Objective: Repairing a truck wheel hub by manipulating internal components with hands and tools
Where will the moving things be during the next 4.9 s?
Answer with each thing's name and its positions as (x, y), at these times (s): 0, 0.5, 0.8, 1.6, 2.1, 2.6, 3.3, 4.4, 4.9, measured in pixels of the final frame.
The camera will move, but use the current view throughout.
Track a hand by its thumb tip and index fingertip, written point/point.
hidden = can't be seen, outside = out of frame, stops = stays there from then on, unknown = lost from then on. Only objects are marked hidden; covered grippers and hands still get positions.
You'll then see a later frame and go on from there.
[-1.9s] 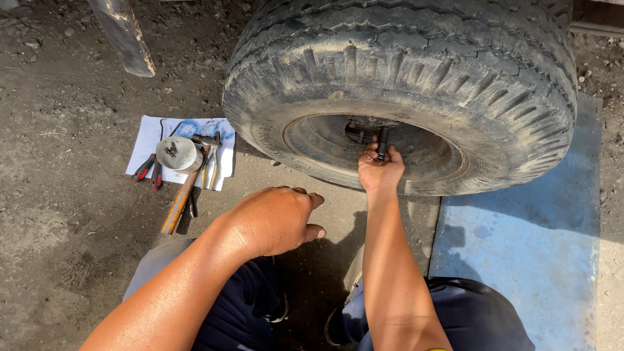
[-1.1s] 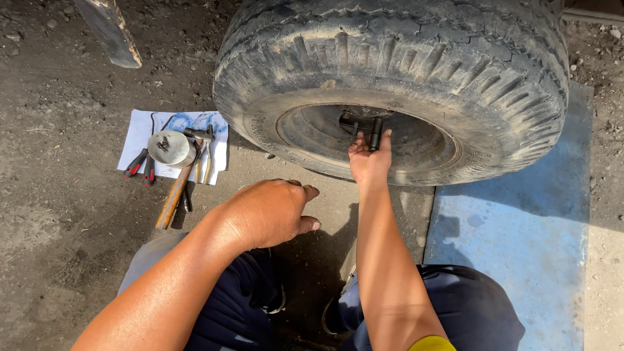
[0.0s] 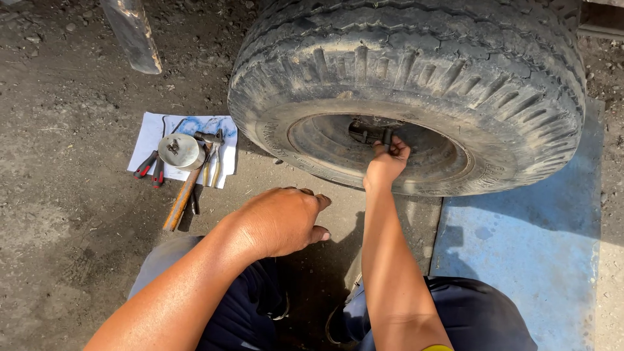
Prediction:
dark metal deep socket: (387, 139) (385, 146) (389, 141) (379, 143) (386, 148) (383, 149) (387, 139) (372, 161) hidden
right hand: (384, 137)/(395, 143) (396, 137)/(385, 145) (382, 141)/(390, 143) (387, 142)/(377, 144) (391, 144)/(379, 140) (389, 145)/(383, 148) (382, 141)/(401, 136) (387, 131)/(390, 140) (393, 128)/(400, 137)

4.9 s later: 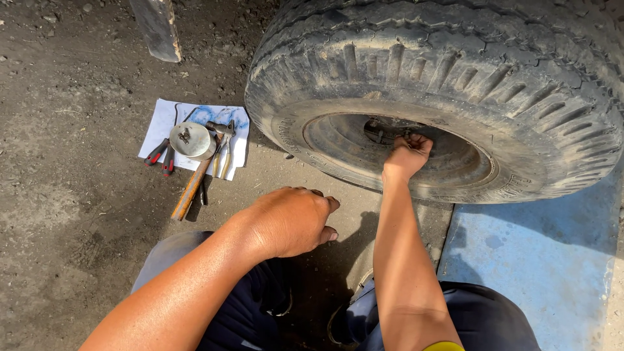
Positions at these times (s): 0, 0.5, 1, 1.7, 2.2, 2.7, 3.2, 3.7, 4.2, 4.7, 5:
dark metal deep socket: hidden hidden hidden (334, 199) (337, 234) (339, 257) (367, 187) (370, 142) (367, 138) (366, 137) (370, 131)
short steel hub bolt: hidden hidden hidden (352, 152) (83, 117) hidden hidden hidden hidden hidden hidden
left hand: (330, 232)/(321, 217) (331, 229)/(324, 213) (331, 230)/(324, 215) (321, 174)/(319, 144) (103, 129)/(105, 123) (178, 157)/(177, 159) (205, 207)/(205, 205) (326, 266)/(320, 243) (331, 251)/(317, 235) (327, 245)/(311, 235) (325, 240)/(311, 234)
right hand: (410, 129)/(417, 139) (404, 133)/(413, 140) (405, 134)/(411, 138) (347, 168)/(356, 166) (204, 168)/(216, 133) (330, 247)/(331, 237) (372, 174)/(368, 179) (376, 133)/(364, 130) (371, 122)/(374, 127) (374, 130)/(360, 129) (363, 130)/(373, 134)

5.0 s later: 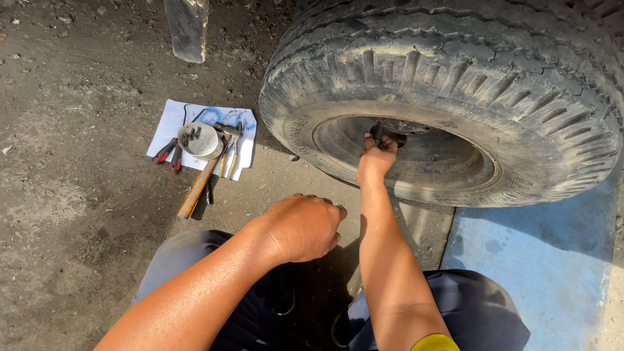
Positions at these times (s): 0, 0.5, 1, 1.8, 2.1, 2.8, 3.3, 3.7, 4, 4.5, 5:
dark metal deep socket: (376, 135) (374, 141) (374, 140) (374, 142) (376, 136) (374, 143) (374, 141) (371, 143) (379, 133) (375, 133) (370, 158)
left hand: (338, 234)/(324, 229) (335, 229)/(318, 224) (336, 228)/(319, 225) (333, 228)/(325, 217) (333, 229)/(327, 217) (335, 228)/(325, 218) (333, 224)/(318, 215) (334, 228)/(319, 220) (334, 231)/(321, 221) (335, 228)/(319, 221) (332, 226)/(314, 220)
right hand: (370, 134)/(380, 138) (387, 132)/(373, 134) (387, 136)/(372, 131) (383, 138)/(370, 135) (384, 134)/(384, 140) (382, 136)/(366, 136) (384, 128)/(368, 131) (371, 131)/(371, 135) (374, 142)/(377, 143) (367, 129)/(378, 132) (379, 140)/(375, 141)

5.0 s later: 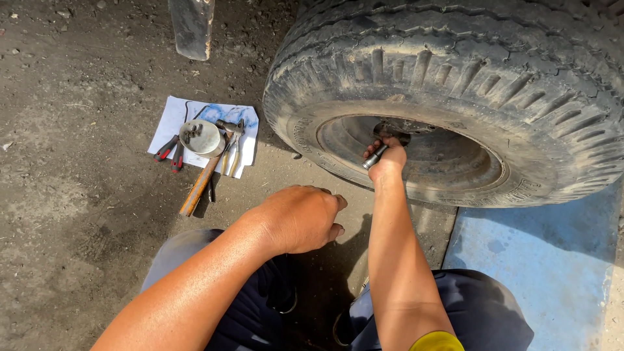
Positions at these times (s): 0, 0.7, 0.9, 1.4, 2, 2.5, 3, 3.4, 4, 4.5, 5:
dark metal deep socket: (375, 157) (372, 152) (373, 153) (372, 147) (370, 149) (366, 166) (267, 212) (240, 170) (367, 190) (380, 129) (379, 131)
short steel hub bolt: hidden hidden hidden hidden hidden (375, 142) (251, 183) (192, 132) hidden hidden hidden
left hand: (340, 227)/(321, 220) (335, 230)/(318, 222) (336, 230)/(319, 223) (335, 227)/(319, 220) (335, 225)/(319, 218) (321, 215)/(309, 205) outside/(301, 281) (255, 189)/(279, 202) (380, 304)/(383, 309) (358, 253)/(351, 246) (344, 241)/(340, 242)
right hand: (385, 139)/(381, 140) (383, 123)/(378, 134) (384, 130)/(380, 132) (382, 128)/(380, 129) (378, 129)/(384, 133) (374, 140)/(381, 145) (256, 183)/(259, 186) (218, 151)/(225, 155) (363, 179)/(362, 180) (389, 129)/(372, 122) (390, 129)/(375, 127)

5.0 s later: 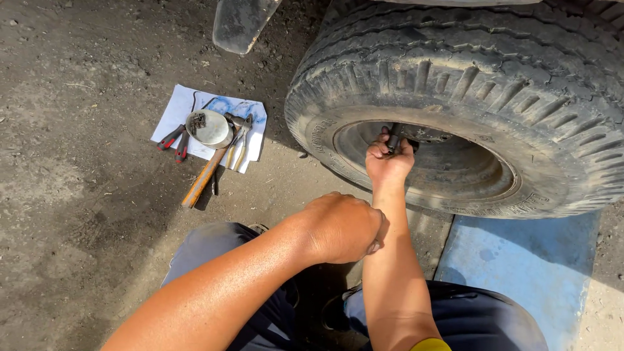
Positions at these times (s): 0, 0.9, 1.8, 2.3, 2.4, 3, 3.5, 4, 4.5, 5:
left hand: (373, 246)/(366, 246) (382, 243)/(372, 244) (385, 236)/(374, 239) (381, 232)/(369, 233) (380, 232)/(367, 231) (382, 177)/(373, 170) (388, 138)/(386, 139) (378, 136)/(382, 143) (399, 135)/(390, 137) (380, 130)/(385, 138)
right hand: (404, 138)/(389, 135) (397, 136)/(390, 135) (396, 138)/(393, 140) (396, 136)/(387, 135) (398, 138)/(389, 134) (392, 137)/(386, 136) (428, 200)/(423, 189) (451, 225)/(447, 206) (425, 217)/(423, 201) (414, 214)/(414, 199)

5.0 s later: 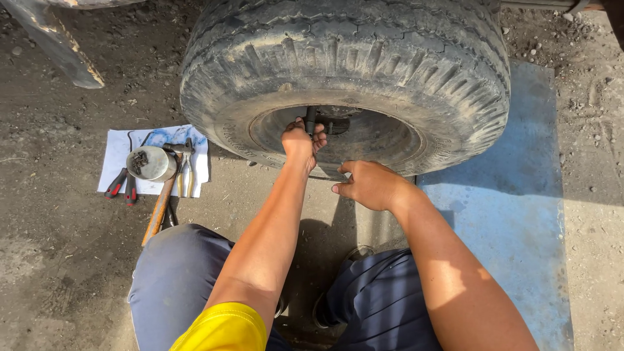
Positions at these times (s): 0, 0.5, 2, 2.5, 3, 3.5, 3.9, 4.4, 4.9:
dark metal deep socket: (310, 121) (308, 118) (308, 116) (310, 123) (307, 116) (311, 133) (309, 142) (271, 163) (208, 197)
short steel hub bolt: hidden hidden hidden hidden hidden hidden (309, 114) (278, 134) (228, 165)
left hand: (299, 117)/(308, 123) (315, 117)/(312, 124) (316, 116)/(304, 116) (299, 115)/(309, 119) (314, 112)/(306, 116) (312, 114)/(316, 117) (313, 120)/(313, 120) (292, 133)/(296, 130) (218, 170)/(227, 171)
right hand: (335, 188)/(339, 174) (332, 188)/(337, 175) (333, 186)/(336, 172) (333, 187)/(335, 173) (333, 188)/(335, 175) (335, 189)/(338, 175) (336, 189)/(339, 176) (316, 165)/(320, 150) (235, 168)/(233, 155)

